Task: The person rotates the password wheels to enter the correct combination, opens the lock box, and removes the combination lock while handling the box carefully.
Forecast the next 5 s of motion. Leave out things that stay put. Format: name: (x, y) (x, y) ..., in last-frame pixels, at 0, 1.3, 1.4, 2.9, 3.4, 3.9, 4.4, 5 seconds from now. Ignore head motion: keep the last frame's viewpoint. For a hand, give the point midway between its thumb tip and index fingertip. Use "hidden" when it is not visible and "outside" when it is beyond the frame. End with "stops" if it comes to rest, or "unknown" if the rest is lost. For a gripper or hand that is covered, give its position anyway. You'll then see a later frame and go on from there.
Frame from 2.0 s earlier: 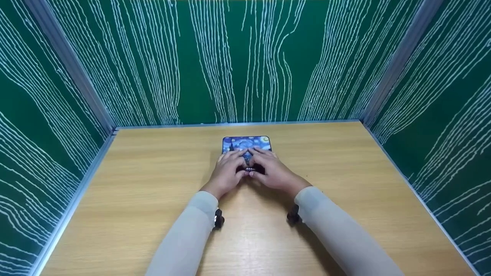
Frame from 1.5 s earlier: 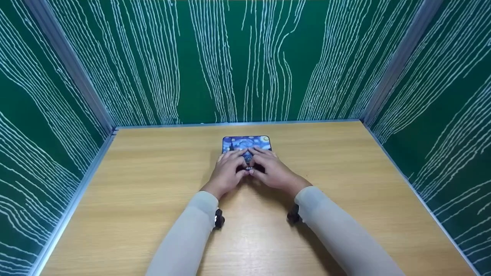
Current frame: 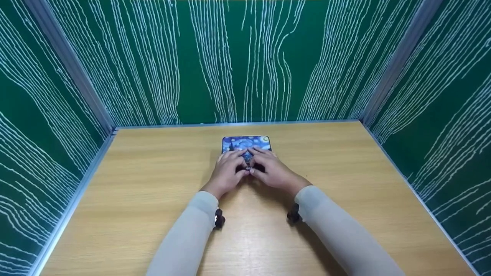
small combination padlock: (249, 169) (250, 169) (250, 169) (248, 169) (252, 171) (256, 175) (256, 182) (254, 196)
left hand: (257, 169) (257, 169) (257, 169) (257, 167) (262, 168) (265, 172) (265, 181) (260, 197)
right hand: (260, 168) (261, 168) (262, 169) (263, 170) (264, 170) (265, 176) (268, 184) (266, 196)

